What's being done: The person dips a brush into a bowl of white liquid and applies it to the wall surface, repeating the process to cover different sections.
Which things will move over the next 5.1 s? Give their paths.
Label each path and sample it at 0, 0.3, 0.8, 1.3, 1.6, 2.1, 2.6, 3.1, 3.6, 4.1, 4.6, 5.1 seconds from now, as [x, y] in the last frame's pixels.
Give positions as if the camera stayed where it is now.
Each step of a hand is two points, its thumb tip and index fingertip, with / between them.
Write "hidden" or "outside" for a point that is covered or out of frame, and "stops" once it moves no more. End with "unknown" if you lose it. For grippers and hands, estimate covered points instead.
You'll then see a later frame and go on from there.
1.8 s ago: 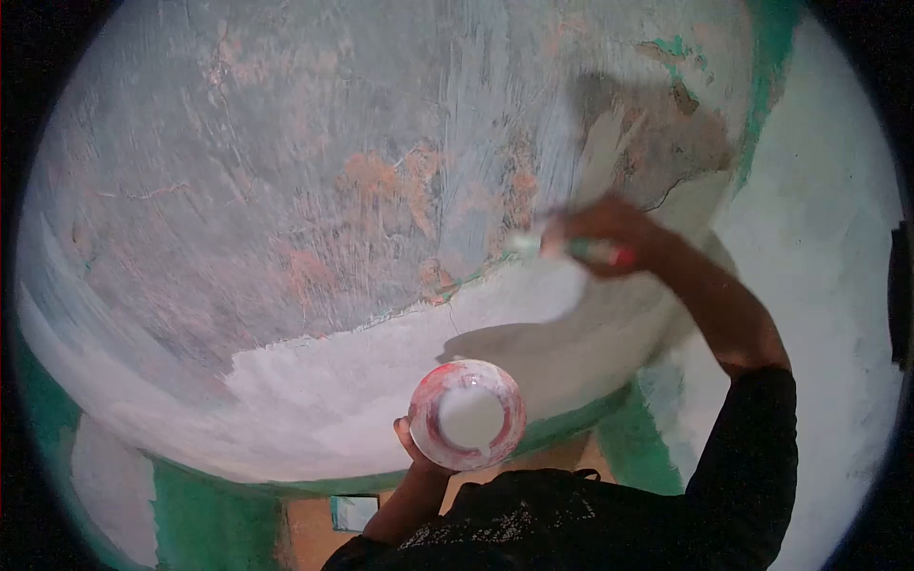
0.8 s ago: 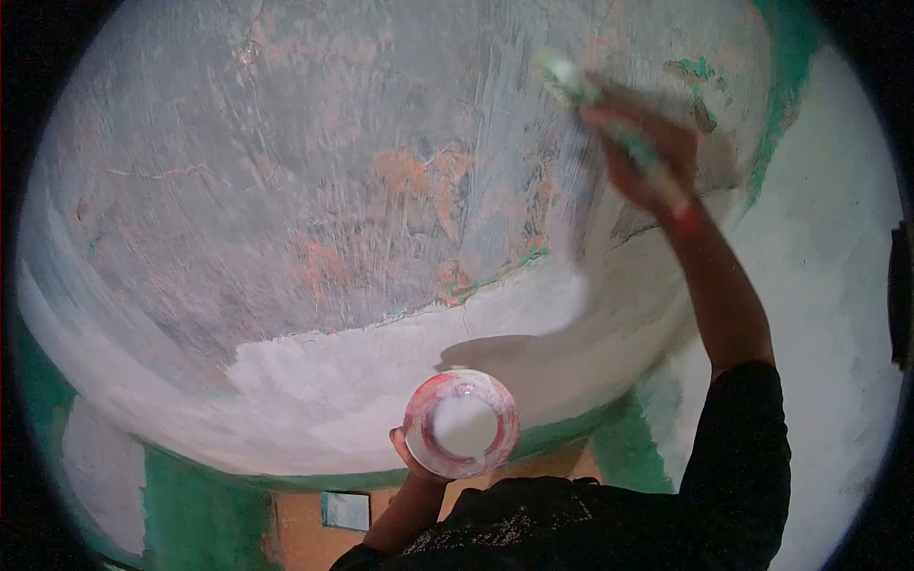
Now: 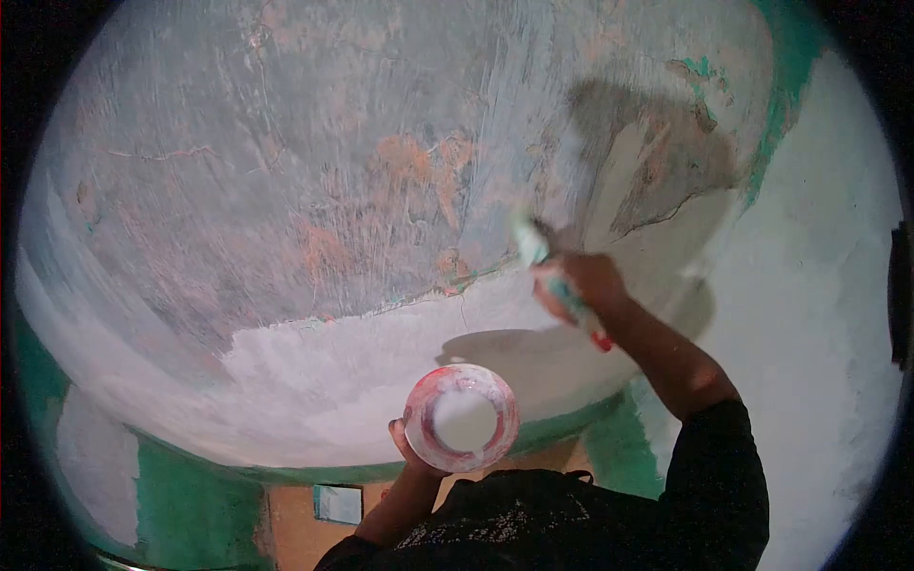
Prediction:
red paint-stained bowl: [457, 417] [457, 418] [460, 419] [455, 420] [461, 417] [466, 416] [465, 417] [454, 419] [452, 428] [470, 428] [492, 407] [544, 394]
green paintbrush with red-tipped handle: [560, 283] [649, 151] [592, 228] [576, 259] [609, 170] [640, 126] [607, 190] [544, 290] [541, 317] [568, 288] [669, 320] [643, 360]
right hand: [543, 275]/[532, 262] [630, 133]/[654, 96] [569, 222]/[582, 176] [551, 257]/[551, 214] [583, 161]/[601, 126] [604, 134]/[610, 81] [592, 199]/[577, 150] [541, 286]/[501, 268] [539, 324]/[514, 304] [564, 285]/[564, 258] [668, 307]/[672, 296] [616, 368]/[618, 353]

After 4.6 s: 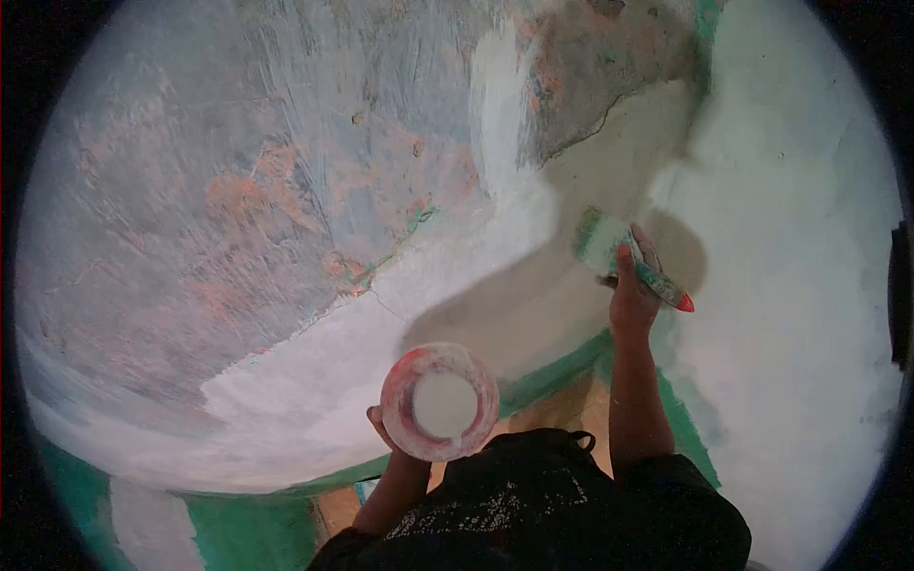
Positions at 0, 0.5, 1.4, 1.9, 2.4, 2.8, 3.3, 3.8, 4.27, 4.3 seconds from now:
red paint-stained bowl: [440, 401] [484, 383] [502, 394] [510, 394] [503, 394] [488, 386] [451, 378] [431, 387] [438, 391] [438, 393]
green paintbrush with red-tipped handle: [631, 260] [580, 343] [587, 331] [528, 337] [529, 337] [600, 343] [593, 284] [598, 195] [604, 89] [609, 76]
left hand: [377, 406]/[427, 362] [410, 375]/[477, 336] [435, 376]/[506, 344] [447, 368]/[510, 342] [439, 370]/[500, 346] [423, 370]/[487, 338] [383, 379]/[437, 342] [367, 393]/[414, 351] [370, 396]/[421, 357] [369, 396]/[420, 357]
right hand: [624, 245]/[631, 227] [542, 359]/[544, 338] [556, 348]/[566, 326] [521, 369]/[529, 348] [514, 362]/[527, 345] [591, 341]/[588, 331] [597, 270]/[593, 258] [574, 175]/[589, 177] [558, 63]/[573, 68] [563, 45]/[578, 51]

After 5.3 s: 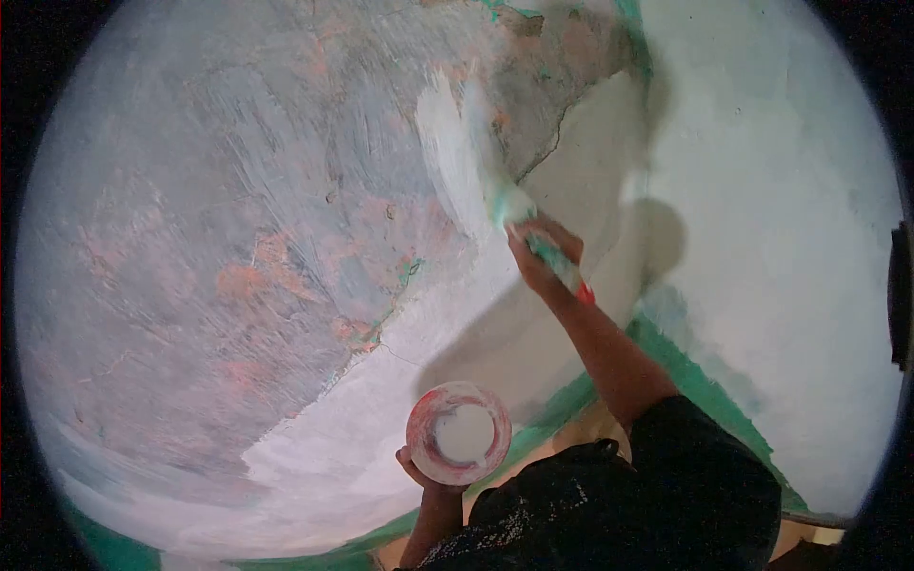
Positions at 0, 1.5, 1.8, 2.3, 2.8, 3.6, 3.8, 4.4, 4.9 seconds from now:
red paint-stained bowl: [458, 434] [466, 419] [464, 414] [454, 424] [472, 419] [460, 431] [463, 431] [475, 396] [471, 402]
green paintbrush with red-tipped handle: [537, 240] [452, 384] [523, 210] [571, 80] [599, 145] [578, 81] [570, 89] [464, 271] [461, 348]
left hand: [403, 445]/[437, 404] [395, 437]/[435, 383] [396, 432]/[435, 384] [389, 447]/[427, 397] [409, 435]/[450, 389] [404, 449]/[439, 401] [407, 449]/[443, 397] [400, 414]/[434, 367] [392, 424]/[436, 364]
right hand: [511, 232]/[516, 226] [458, 421]/[447, 395] [511, 186]/[500, 179] [555, 47]/[569, 34] [592, 120]/[585, 108] [541, 53]/[550, 42] [522, 64]/[530, 46] [452, 339]/[428, 300] [453, 413]/[457, 363]

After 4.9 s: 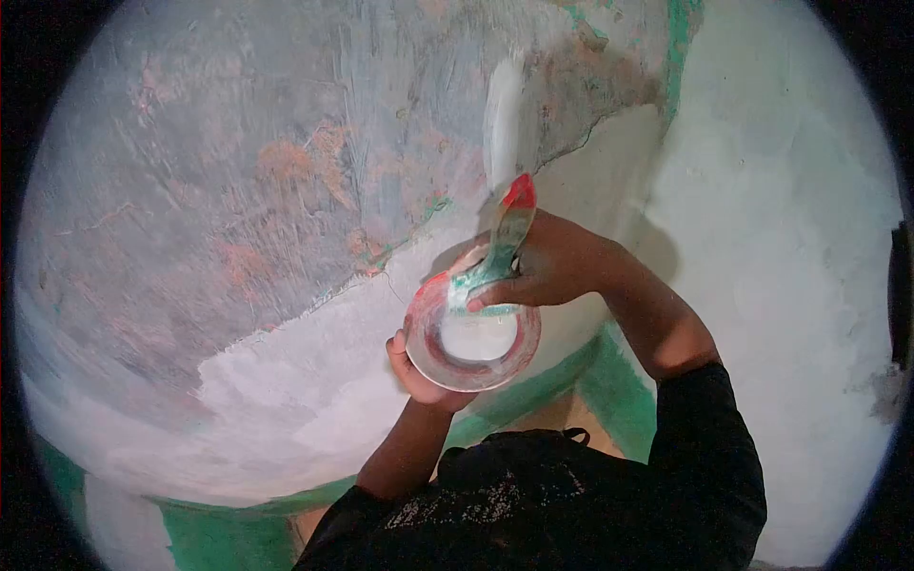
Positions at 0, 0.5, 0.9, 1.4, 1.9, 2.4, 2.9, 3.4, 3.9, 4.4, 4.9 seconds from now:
red paint-stained bowl: [473, 330] [468, 335] [461, 328] [452, 334] [454, 340] [462, 346] [465, 344] [448, 347] [443, 349] [456, 344] [447, 350]
green paintbrush with red-tipped handle: [496, 257] [489, 277] [515, 225] [625, 106] [604, 146] [602, 265] [614, 256] [596, 228] [621, 121] [589, 188] [580, 111]
left hand: [392, 337]/[446, 289] [386, 331]/[451, 292] [379, 325]/[444, 290] [378, 331]/[434, 298] [384, 339]/[435, 309] [400, 341]/[451, 314] [402, 342]/[450, 314] [386, 349]/[430, 319] [378, 353]/[425, 321] [395, 343]/[441, 312] [385, 350]/[430, 315]
right hand: [479, 313]/[484, 275] [491, 331]/[471, 299] [498, 274]/[477, 236] [596, 94]/[602, 80] [574, 137]/[590, 121] [605, 253]/[591, 246] [610, 246]/[614, 232] [594, 224]/[590, 209] [615, 103]/[612, 94] [573, 169]/[572, 163] [565, 95]/[567, 90]

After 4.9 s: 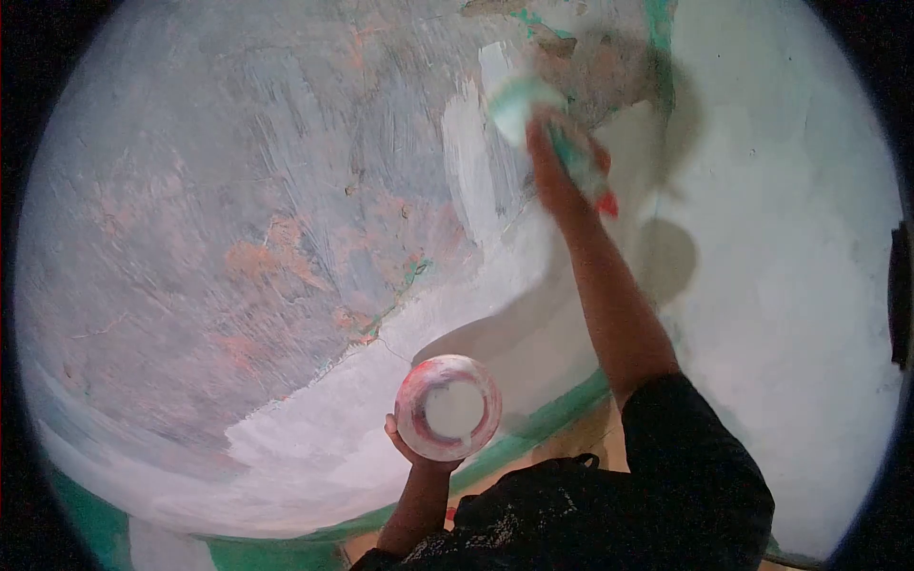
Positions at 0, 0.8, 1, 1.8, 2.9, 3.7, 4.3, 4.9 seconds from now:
red paint-stained bowl: [448, 408] [444, 413] [439, 416] [427, 422] [436, 427] [425, 436] [425, 430] [436, 415]
green paintbrush with red-tipped handle: [554, 140] [533, 116] [555, 259] [555, 272] [498, 19] [507, 89] outside [489, 92]
left hand: [386, 416]/[430, 374] [383, 424]/[424, 383] [378, 426]/[419, 387] [366, 433]/[406, 397] [374, 433]/[416, 397] [366, 448]/[400, 409] [367, 440]/[401, 399] [376, 433]/[409, 388]
right hand: [532, 125]/[536, 117] [501, 105]/[506, 96] [530, 240]/[532, 227] [536, 263]/[538, 251] [451, 12]/outside [478, 78]/[484, 49] [421, 31]/outside [462, 108]/[437, 63]

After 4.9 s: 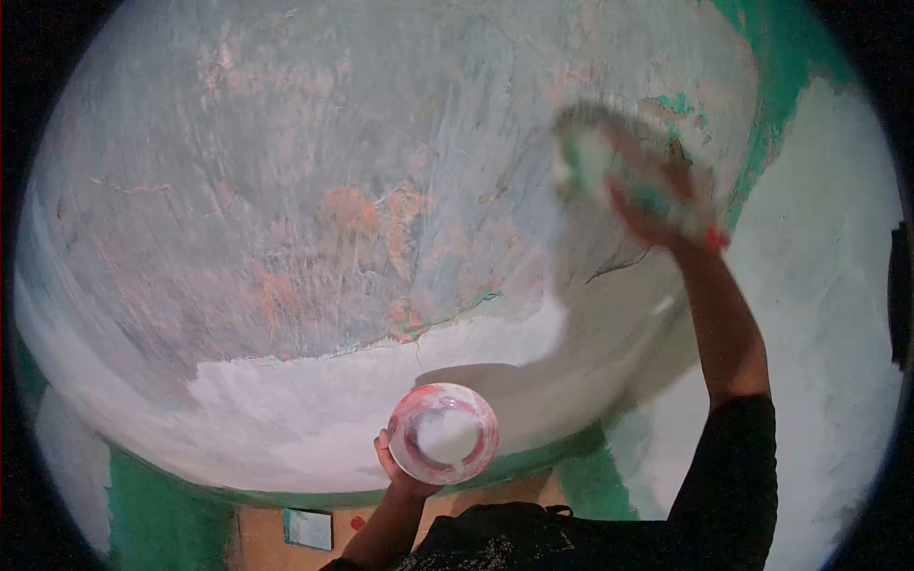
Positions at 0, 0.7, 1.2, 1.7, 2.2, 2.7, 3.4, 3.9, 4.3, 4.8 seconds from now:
red paint-stained bowl: [443, 434] [457, 431] [447, 437] [426, 453] [403, 456] [385, 462] [377, 471] [356, 471] [336, 472] [350, 474]
green paintbrush with red-tipped handle: [636, 183] [656, 112] [572, 207] [526, 303] [476, 202] [476, 71] [493, 275] [464, 397] [408, 450] [359, 439]
left hand: [378, 431]/[422, 399] [390, 423]/[438, 395] [380, 425]/[433, 397] [363, 441]/[413, 413] [341, 447]/[390, 420] [323, 457]/[369, 424] [318, 466]/[363, 437] [298, 467]/[333, 440] [286, 468]/[344, 443] [291, 476]/[342, 438]
right hand: [608, 183]/[607, 136] [616, 150]/[618, 118] [553, 207]/[515, 172] [519, 313]/[479, 282] [465, 192]/[413, 150] [425, 89]/[400, 33] [441, 290]/[449, 248] [443, 388]/[455, 357] [389, 447]/[400, 409] [340, 436]/[334, 418]

